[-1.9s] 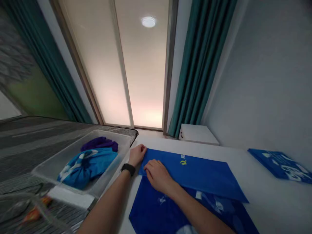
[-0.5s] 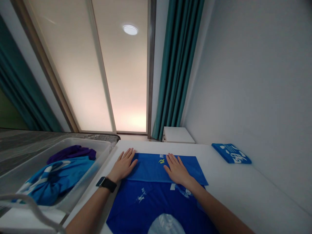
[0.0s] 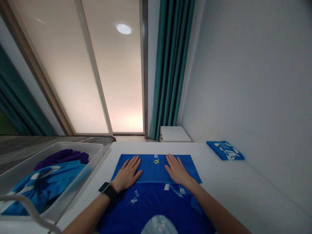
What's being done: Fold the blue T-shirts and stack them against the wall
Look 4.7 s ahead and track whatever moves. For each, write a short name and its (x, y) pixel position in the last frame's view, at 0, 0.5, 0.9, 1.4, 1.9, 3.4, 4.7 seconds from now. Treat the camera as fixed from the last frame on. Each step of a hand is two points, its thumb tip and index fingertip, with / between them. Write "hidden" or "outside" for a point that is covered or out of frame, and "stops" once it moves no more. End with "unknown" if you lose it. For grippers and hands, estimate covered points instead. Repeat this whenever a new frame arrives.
royal blue T-shirt with yellow and white print: (155, 185) (161, 191) (158, 182) (163, 191) (165, 199) (157, 185) (156, 183)
left hand: (142, 171)/(141, 159) (180, 172)/(180, 170) (204, 184)/(201, 182) (177, 160)/(178, 161) (186, 178)/(191, 174) (138, 166)/(137, 156) (129, 161)/(128, 153)
right hand: (166, 165)/(166, 156) (193, 152)/(187, 152) (200, 151)/(192, 151) (195, 157)/(189, 155) (191, 155)/(188, 152) (190, 159)/(187, 154) (179, 162)/(181, 154)

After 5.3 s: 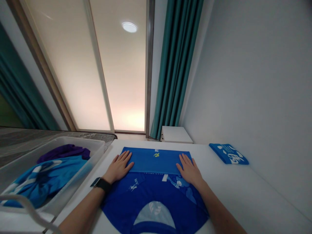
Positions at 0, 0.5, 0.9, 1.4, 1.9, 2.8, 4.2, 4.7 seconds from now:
left hand: (133, 163)/(132, 154) (121, 159)/(122, 152) (122, 157)/(124, 151) (131, 166)/(134, 159) (121, 148)/(124, 147) (125, 147)/(126, 147) (131, 162)/(134, 160) (131, 159)/(133, 158)
right hand: (177, 164)/(180, 156) (187, 162)/(186, 156) (188, 161)/(185, 154) (174, 170)/(173, 162) unknown

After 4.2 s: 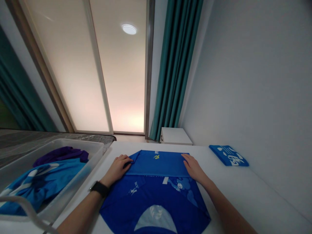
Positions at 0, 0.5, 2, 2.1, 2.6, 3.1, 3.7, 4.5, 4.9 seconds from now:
royal blue T-shirt with yellow and white print: (156, 182) (156, 182) (157, 180) (157, 179) (157, 175) (157, 174) (157, 169) (157, 173) (157, 177)
left hand: (131, 164)/(134, 163) (131, 162)/(133, 161) (130, 149)/(127, 147) (131, 148)/(127, 146) (132, 144)/(128, 144) (129, 141)/(126, 142) (129, 140)/(128, 141) (118, 157)/(116, 159) (112, 183)/(114, 182)
right hand: (184, 161)/(181, 155) (185, 154)/(183, 152) (186, 153)/(186, 152) (186, 151)/(185, 151) (185, 149)/(184, 149) (187, 147)/(186, 146) (187, 145)/(186, 145) (197, 159)/(196, 161) (203, 185)/(201, 184)

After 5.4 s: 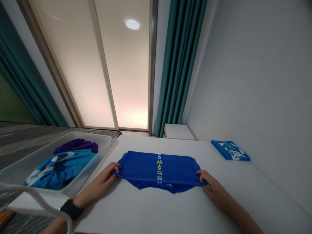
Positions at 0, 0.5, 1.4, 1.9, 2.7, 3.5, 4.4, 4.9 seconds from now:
royal blue T-shirt with yellow and white print: (159, 169) (157, 170) (156, 169) (159, 167) (153, 167) (156, 165) (155, 165) (159, 166)
left hand: (117, 174)/(118, 174) (115, 174)/(116, 173) (114, 175)/(116, 175) (119, 178)/(122, 177) (118, 175)/(121, 171) (126, 155)/(132, 153) (130, 153)/(132, 152) (130, 154)/(131, 150)
right hand: (205, 188)/(202, 184) (206, 190)/(200, 190) (175, 173)/(170, 167) (168, 173)/(166, 162) (124, 172)/(124, 172) (131, 157)/(132, 160) (119, 188)/(120, 172) (138, 166)/(139, 157)

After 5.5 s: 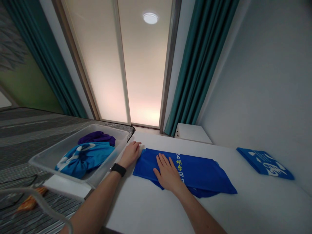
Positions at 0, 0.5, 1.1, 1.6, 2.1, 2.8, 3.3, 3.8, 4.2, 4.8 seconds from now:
royal blue T-shirt with yellow and white print: (182, 171) (182, 171) (182, 171) (182, 171) (182, 171) (180, 168) (182, 169) (190, 130) (182, 147) (183, 148)
left hand: (139, 146)/(143, 145) (153, 160)/(155, 152) (154, 159)/(155, 150) (161, 164)/(161, 152) (159, 165)/(159, 152) (149, 149)/(153, 147) (146, 150)/(147, 151) (152, 127)/(153, 127) (148, 150)/(151, 150) (149, 151)/(151, 151)
right hand: (154, 168)/(157, 156) (155, 166)/(157, 155) (187, 165)/(190, 155) (186, 165)/(190, 154) (197, 165)/(204, 157) (206, 161)/(202, 157) (209, 164)/(208, 165) (216, 137)/(212, 136) (212, 163)/(207, 161) (213, 164)/(207, 161)

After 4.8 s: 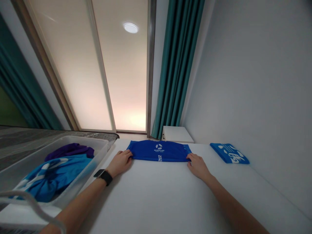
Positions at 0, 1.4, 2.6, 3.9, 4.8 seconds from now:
royal blue T-shirt with yellow and white print: (159, 151) (164, 172) (171, 175) (171, 173) (174, 175)
left hand: (131, 158)/(134, 158) (162, 179)/(160, 166) (128, 183)/(131, 177) (130, 181)/(130, 179) (142, 180)/(142, 165)
right hand: (191, 162)/(187, 160) (166, 176)/(166, 164) (137, 167)/(136, 165) (153, 155)/(151, 154) (152, 173)/(152, 162)

